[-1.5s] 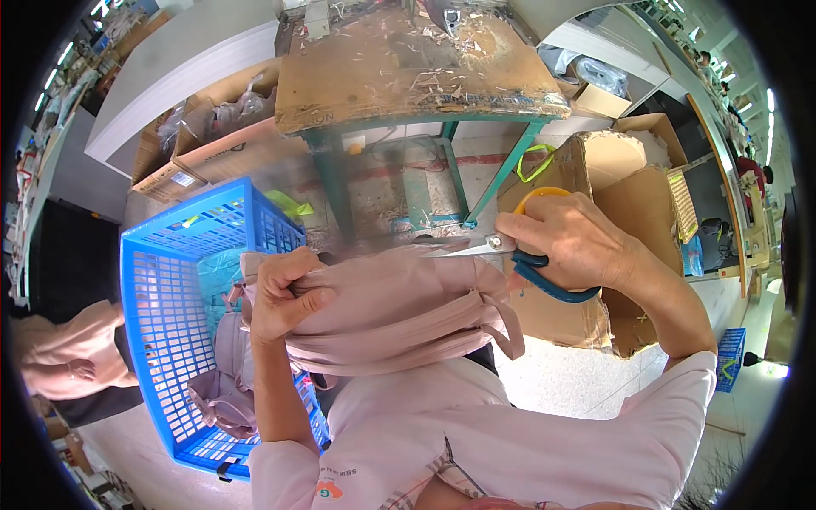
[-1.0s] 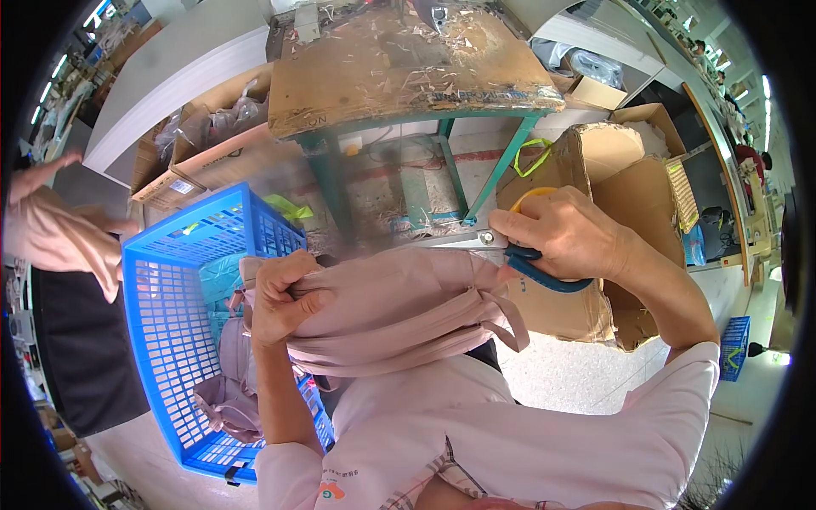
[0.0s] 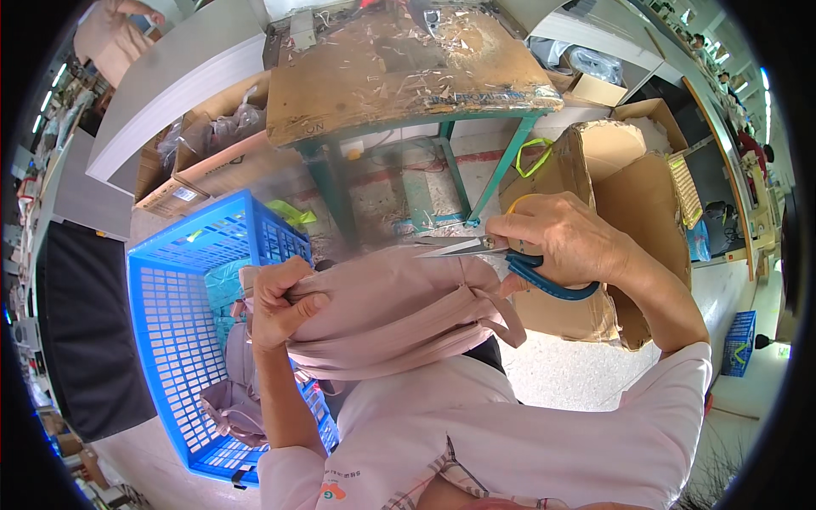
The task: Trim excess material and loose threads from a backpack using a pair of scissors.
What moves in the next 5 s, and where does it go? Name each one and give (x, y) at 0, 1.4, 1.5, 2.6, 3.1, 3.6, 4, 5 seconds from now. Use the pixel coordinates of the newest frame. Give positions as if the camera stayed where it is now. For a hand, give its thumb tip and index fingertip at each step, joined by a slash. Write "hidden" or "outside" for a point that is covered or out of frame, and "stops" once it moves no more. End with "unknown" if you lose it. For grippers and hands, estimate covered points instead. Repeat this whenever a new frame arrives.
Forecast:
pink backpack: (389, 310) (289, 159) (287, 141) (342, 123) (377, 291) (395, 313) (404, 319) (395, 325)
scissors with blue and yellow handles: (505, 245) (457, 119) (454, 107) (501, 120) (516, 246) (543, 284) (528, 288) (513, 300)
left hand: (334, 307)/(316, 291) (215, 143)/(217, 124) (221, 119)/(224, 100) (314, 73)/(308, 60) (275, 285)/(267, 256) (273, 299)/(268, 271) (279, 307)/(270, 273) (278, 322)/(266, 290)
right hand: (506, 290)/(504, 239) (426, 143)/(431, 116) (423, 130)/(429, 107) (471, 131)/(477, 119) (494, 272)/(490, 243) (526, 321)/(523, 267) (539, 313)/(525, 270) (514, 336)/(513, 285)

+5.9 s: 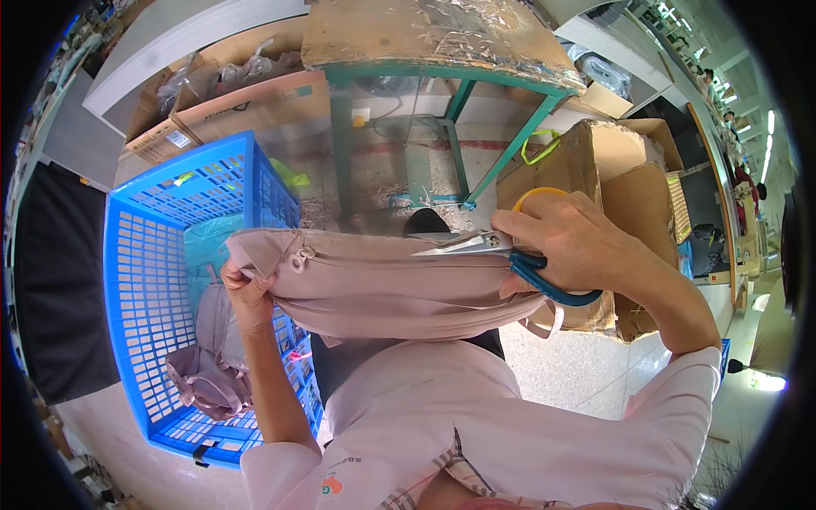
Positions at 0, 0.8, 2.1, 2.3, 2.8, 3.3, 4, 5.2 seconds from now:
pink backpack: (393, 283) (387, 287) (371, 301) (374, 305) (371, 312) (362, 318) stops
scissors with blue and yellow handles: (507, 245) (492, 246) (466, 270) (471, 271) (466, 287) (459, 286) (435, 286) (416, 280)
left hand: (271, 280)/(252, 244) (273, 289)/(260, 259) (275, 311)/(260, 279) (278, 314)/(258, 287) (281, 322)/(257, 302) (267, 337)/(257, 307) (271, 334)/(264, 311) (277, 327)/(270, 306)
right hand: (507, 283)/(510, 228) (490, 288)/(499, 237) (471, 301)/(477, 262) (471, 318)/(487, 260) (464, 332)/(482, 282) (458, 330)/(472, 276) (439, 329)/(444, 273) (418, 319)/(421, 265)

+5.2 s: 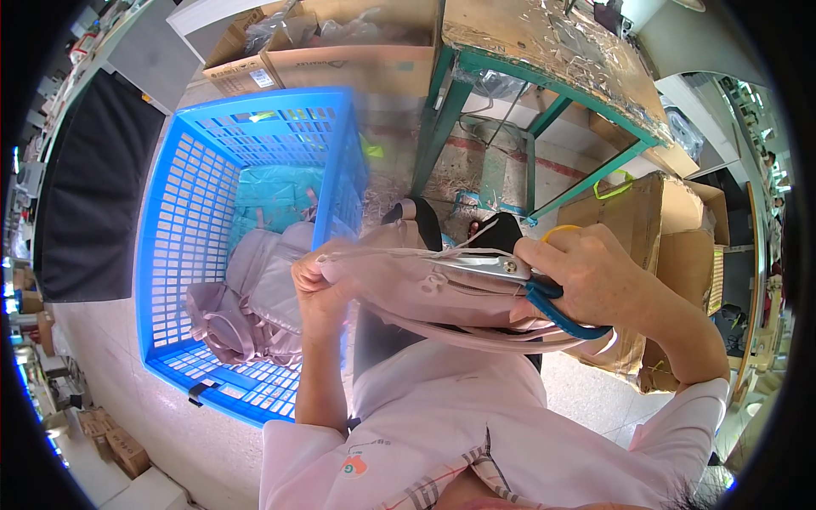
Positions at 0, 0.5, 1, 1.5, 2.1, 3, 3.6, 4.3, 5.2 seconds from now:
pink backpack: (453, 300) (456, 301) (461, 298) (466, 302) stops
scissors with blue and yellow handles: (527, 272) (511, 265) (508, 255) (497, 260) (481, 260) (470, 261) (460, 254) (451, 254) (456, 243)
left hand: (363, 284)/(361, 260) (369, 291)/(366, 257) (377, 291)/(371, 255) (383, 300)/(379, 254) (374, 300)/(385, 261) (379, 290)/(395, 256) (384, 286)/(399, 256) (384, 289)/(400, 256) (376, 288)/(393, 255)
right hand: (517, 309)/(535, 259) (507, 303)/(517, 251) (510, 284)/(513, 243) (495, 292)/(500, 242) (481, 304)/(484, 240) (467, 303)/(475, 243) (455, 298)/(464, 237) (450, 295)/(456, 236) (453, 295)/(452, 236)

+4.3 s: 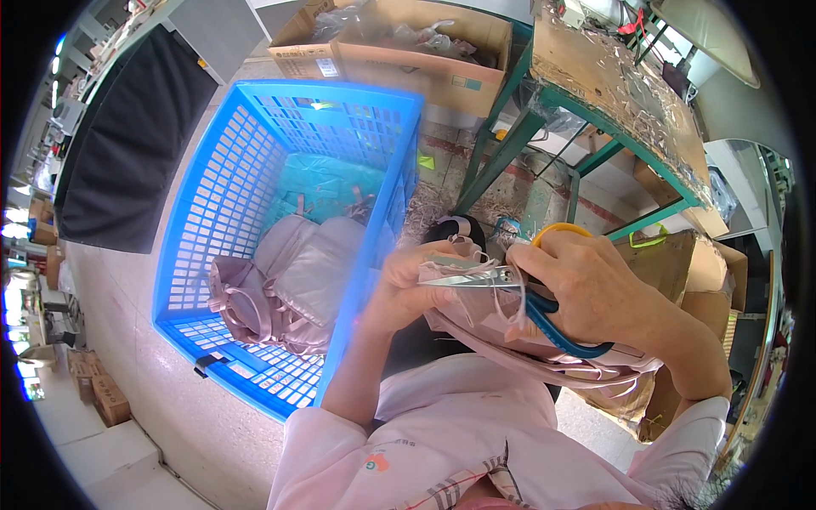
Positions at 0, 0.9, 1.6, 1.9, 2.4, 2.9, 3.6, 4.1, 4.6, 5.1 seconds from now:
pink backpack: (520, 331) (525, 330) (530, 344) (528, 346) (539, 342) (543, 346) (536, 347) (536, 355) (542, 348) (562, 341)
scissors with blue and yellow handles: (523, 279) (531, 270) (527, 282) (525, 281) (540, 272) (543, 273) (545, 274) (551, 269) (571, 221) (579, 260)
left hand: (455, 302)/(471, 273) (448, 299)/(464, 271) (459, 317)/(476, 287) (460, 316)/(476, 289) (483, 317)/(495, 274) (498, 317)/(505, 284) (494, 313)/(497, 293) (498, 315)/(497, 298) (494, 312)/(501, 275) (502, 306)/(500, 266)
right hand: (514, 317)/(530, 263) (521, 318)/(526, 263) (532, 320)/(531, 269) (529, 315)/(538, 274) (551, 325)/(546, 260) (559, 331)/(561, 268) (546, 321)/(561, 264) (556, 298)/(574, 256) (558, 297)/(566, 240) (576, 333)/(578, 248)

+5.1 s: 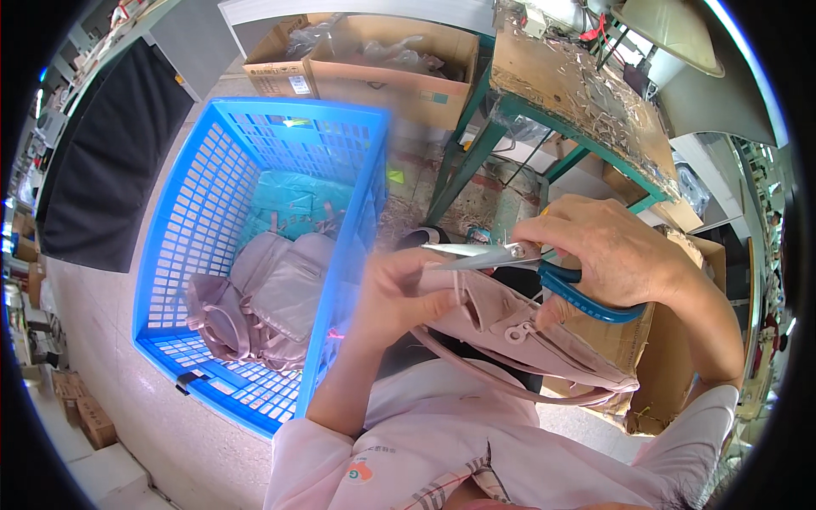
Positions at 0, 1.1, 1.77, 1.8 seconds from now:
pink backpack: (525, 334) (520, 356) (525, 350) (526, 347)
scissors with blue and yellow handles: (535, 255) (540, 272) (537, 243) (537, 234)
left hand: (463, 304)/(459, 267) (485, 328)/(453, 234) (480, 320)/(441, 232) (478, 316)/(442, 230)
right hand: (538, 324)/(535, 245) (561, 326)/(544, 262) (548, 297)/(548, 238) (541, 298)/(540, 234)

